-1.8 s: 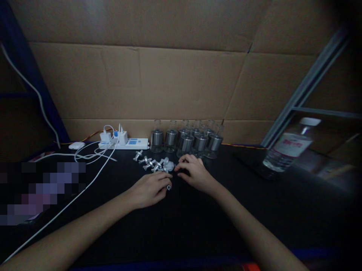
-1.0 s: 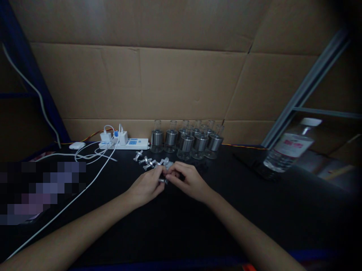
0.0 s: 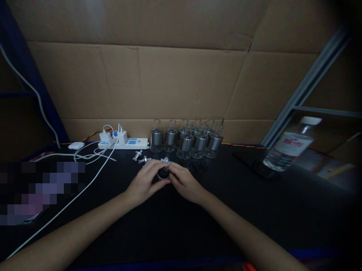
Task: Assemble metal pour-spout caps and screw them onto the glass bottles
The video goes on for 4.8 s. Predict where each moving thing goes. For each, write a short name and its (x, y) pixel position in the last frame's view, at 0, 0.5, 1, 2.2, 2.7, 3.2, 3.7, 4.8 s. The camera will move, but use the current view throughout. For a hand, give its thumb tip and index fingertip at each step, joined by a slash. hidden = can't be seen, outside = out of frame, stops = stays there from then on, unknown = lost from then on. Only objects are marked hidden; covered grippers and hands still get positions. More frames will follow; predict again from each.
silver metal pour spout: (162, 174) (162, 172) (160, 172) hidden (170, 195) (164, 182) (186, 152) (190, 170)
silver metal pour spout: (145, 160) (145, 160) (145, 160) (145, 160) (145, 160) (145, 160) (150, 163) (155, 162)
left hand: (167, 181)/(169, 167) (164, 178)/(166, 157) (162, 178)/(168, 165) (167, 199)/(180, 194) (175, 203)/(182, 187) (173, 192)/(170, 176) (151, 165)/(154, 163) (156, 167)/(159, 159)
right hand: (168, 173)/(162, 174) (164, 178)/(168, 172) (172, 170)/(176, 169) (182, 157)/(180, 165) (175, 164)/(176, 172) (166, 186)/(167, 182) (191, 150)/(191, 151) (184, 155)/(186, 158)

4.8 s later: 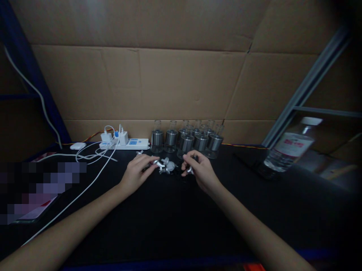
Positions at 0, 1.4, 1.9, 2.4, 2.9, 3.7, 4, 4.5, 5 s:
silver metal pour spout: (190, 170) (164, 172) (163, 170) (162, 170) (158, 168) (156, 169) (158, 171) (162, 174) (166, 169)
silver metal pour spout: (156, 162) (146, 160) stops
left hand: (156, 167)/(160, 159) (160, 170)/(166, 165) (159, 168)/(166, 165) (158, 166)/(164, 162) (155, 165)/(161, 163) (152, 167)/(164, 162) (168, 178)/(173, 171) (166, 177)/(169, 159) (165, 174)/(168, 161)
right hand: (184, 155)/(187, 159) (169, 175)/(169, 180) (169, 173)/(166, 179) (168, 172)/(170, 180) (177, 164)/(175, 163) (181, 162)/(179, 162) (178, 163)/(174, 158) (165, 175)/(161, 169) (175, 165)/(173, 163)

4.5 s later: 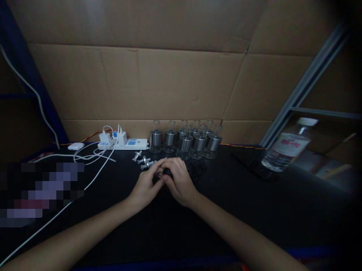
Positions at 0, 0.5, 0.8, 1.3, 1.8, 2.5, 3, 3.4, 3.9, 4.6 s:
left hand: (165, 177)/(167, 159) (163, 174)/(167, 161) (162, 173)/(167, 161) (159, 171)/(161, 168) (161, 173)/(161, 173) (165, 177)/(165, 164) (164, 176)/(164, 166) (164, 177)/(166, 165) (164, 177)/(171, 165) (166, 177)/(172, 166)
right hand: (163, 175)/(160, 169) (174, 165)/(172, 163) (170, 170)/(169, 164) (167, 173)/(168, 169) (167, 173)/(168, 173) (168, 172)/(165, 173) (169, 173)/(166, 175) (170, 175)/(168, 176) (171, 175)/(168, 175) (173, 172)/(171, 172)

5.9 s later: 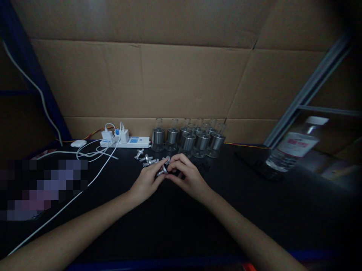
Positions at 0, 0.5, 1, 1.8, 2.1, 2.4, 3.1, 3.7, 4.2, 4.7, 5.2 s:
silver metal pour spout: (165, 169) (169, 172) (169, 174) (169, 175) (170, 174) (170, 173) (168, 171) (166, 171) (162, 171) (161, 172) (164, 172)
black plastic cap: (169, 168) hidden hidden (172, 175) (173, 174) hidden hidden (169, 169) (166, 169) (163, 169) (166, 169)
left hand: (166, 175)/(170, 160) (167, 175)/(173, 164) (165, 174)/(172, 166) (167, 172)/(174, 167) (166, 172)/(174, 164) (165, 176)/(174, 162) (166, 175)/(171, 161) (167, 171)/(168, 165) (166, 175)/(166, 164) (163, 175)/(168, 164) (166, 175)/(170, 168)
right hand: (169, 176)/(168, 172) (172, 178)/(174, 178) (171, 178)/(174, 180) (173, 177)/(176, 178) (175, 173)/(178, 175) (174, 171)/(177, 173) (171, 170)/(174, 172) (173, 173)/(171, 171) (170, 173)/(166, 169) (167, 176)/(164, 173) (170, 175)/(167, 171)

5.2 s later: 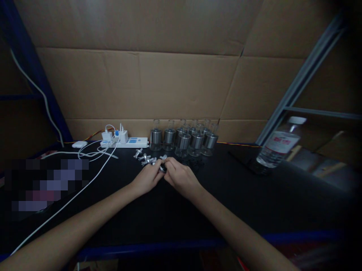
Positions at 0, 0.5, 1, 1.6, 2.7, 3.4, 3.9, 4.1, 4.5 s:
silver metal pour spout: (162, 169) (163, 170) hidden hidden (161, 168) (158, 164) (158, 163) (162, 165) (165, 165)
left hand: (164, 172)/(167, 166) (162, 172)/(167, 167) (158, 169)/(167, 158) (153, 168)/(165, 156) (162, 173)/(166, 158) (162, 169)/(161, 160) (160, 167)/(161, 158) (162, 171)/(165, 157) (162, 169)/(167, 159)
right hand: (167, 172)/(164, 168) (170, 170)/(168, 169) (172, 167)/(171, 169) (193, 152)/(194, 152) (204, 165)/(208, 165) (202, 158)/(207, 163) (186, 153)/(185, 155) (171, 165)/(167, 160) (170, 165)/(167, 165)

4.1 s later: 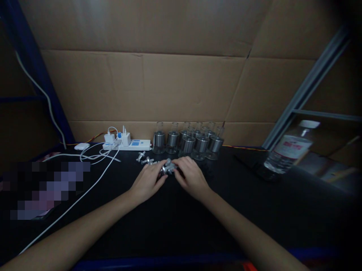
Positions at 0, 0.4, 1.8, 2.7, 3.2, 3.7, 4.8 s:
left hand: (166, 176)/(169, 162) (166, 174)/(171, 163) (137, 156)/(136, 149) (140, 154)/(138, 150) (152, 162)/(147, 147) (158, 177)/(156, 154) unknown
right hand: (175, 170)/(171, 165) (174, 169)/(171, 169) (232, 160)/(245, 161) (213, 148)/(222, 142) (186, 157)/(194, 143) (174, 171)/(178, 154) (179, 211)/(181, 175)

